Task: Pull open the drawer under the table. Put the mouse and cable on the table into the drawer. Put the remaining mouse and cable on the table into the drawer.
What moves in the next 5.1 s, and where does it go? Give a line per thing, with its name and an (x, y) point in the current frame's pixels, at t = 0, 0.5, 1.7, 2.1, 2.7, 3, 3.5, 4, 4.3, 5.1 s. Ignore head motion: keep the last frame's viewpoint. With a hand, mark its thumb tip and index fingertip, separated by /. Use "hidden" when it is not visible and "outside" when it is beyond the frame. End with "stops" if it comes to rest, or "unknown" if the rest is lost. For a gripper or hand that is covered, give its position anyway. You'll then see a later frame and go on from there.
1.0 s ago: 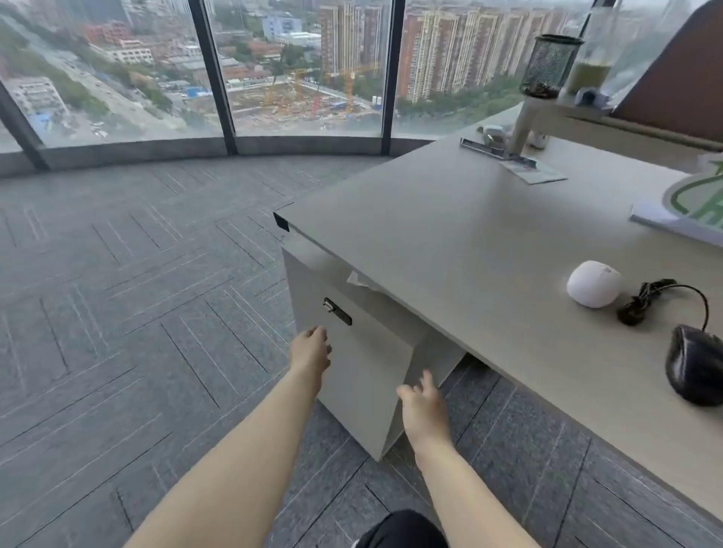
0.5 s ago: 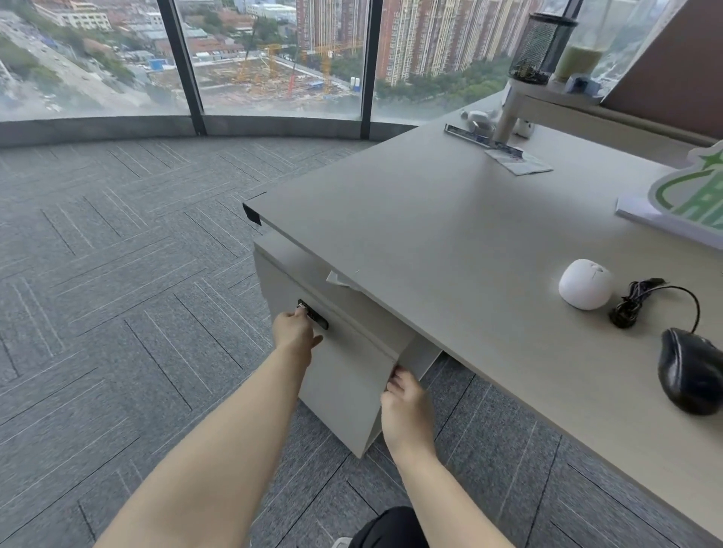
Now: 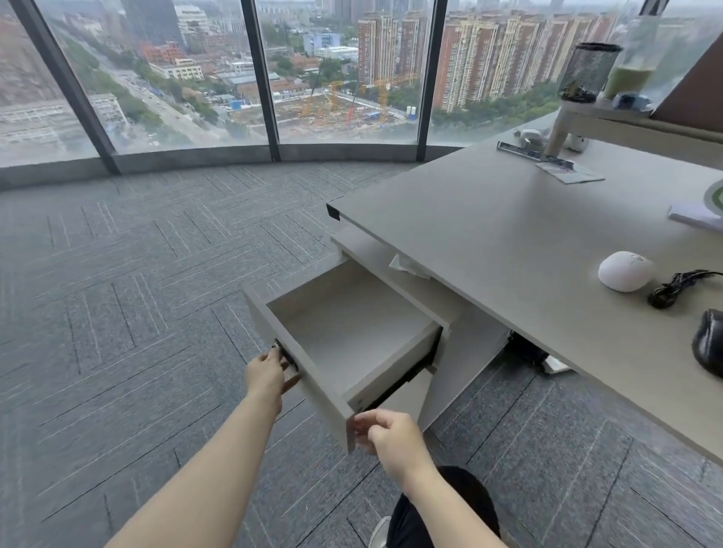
beige cabinet drawer: (345, 339) (314, 363) (320, 347) stops
pale pinkish-white wireless mouse: (626, 271) (626, 271) (608, 251) (371, 214) (320, 323) (315, 331) (312, 340) stops
black wired mouse with bundled cable: (709, 341) (709, 341) (717, 319) (621, 186) (372, 327) (370, 340) stops
black wired mouse with bundled cable: hidden hidden outside outside outside outside outside outside outside (575, 162)
white wireless mouse: hidden hidden outside hidden hidden hidden hidden outside outside (714, 242)
left hand: (278, 351)/(285, 353) (208, 395)/(217, 401) (601, 267)/(604, 239) (375, 231)/(367, 195) (325, 330)/(321, 312) (325, 342)/(314, 321) (449, 253)/(456, 242) outside outside (578, 192)/(573, 136)
right hand: (373, 437)/(347, 429) (309, 498)/(281, 487) (700, 332)/(702, 302) (594, 202)/(608, 148) (370, 330)/(363, 315) (368, 352)/(365, 331) (505, 276)/(490, 268) outside outside (661, 246)/(694, 211)

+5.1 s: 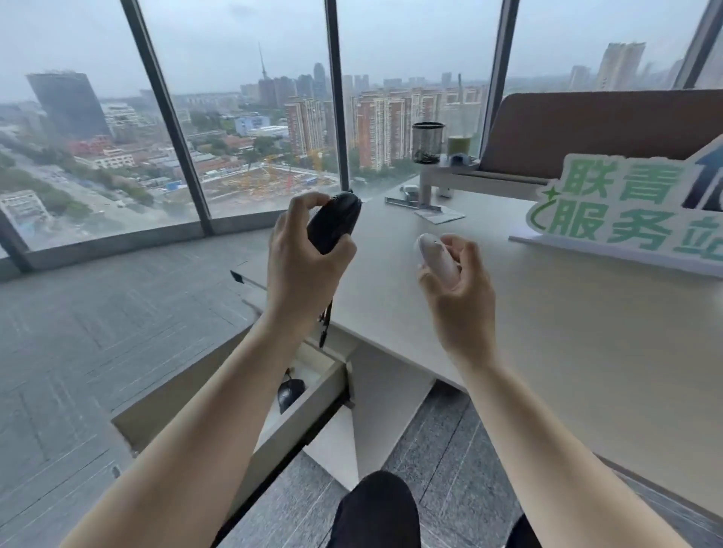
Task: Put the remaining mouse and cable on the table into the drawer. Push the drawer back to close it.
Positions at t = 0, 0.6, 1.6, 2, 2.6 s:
beige cabinet drawer: (249, 412) (249, 412) (249, 412) (258, 411) (292, 379)
black wired mouse with bundled cable: (333, 223) (175, 413) (183, 464) stops
white wireless mouse: (437, 260) (235, 403) (229, 445) stops
left hand: (348, 240)/(335, 205) (189, 413)/(183, 392) (93, 426)/(98, 417) (121, 498)/(123, 464) (233, 407)/(225, 389)
right hand: (422, 267)/(437, 241) (231, 401)/(238, 386) (227, 458)/(228, 468) outside/(179, 543) (282, 429)/(313, 413)

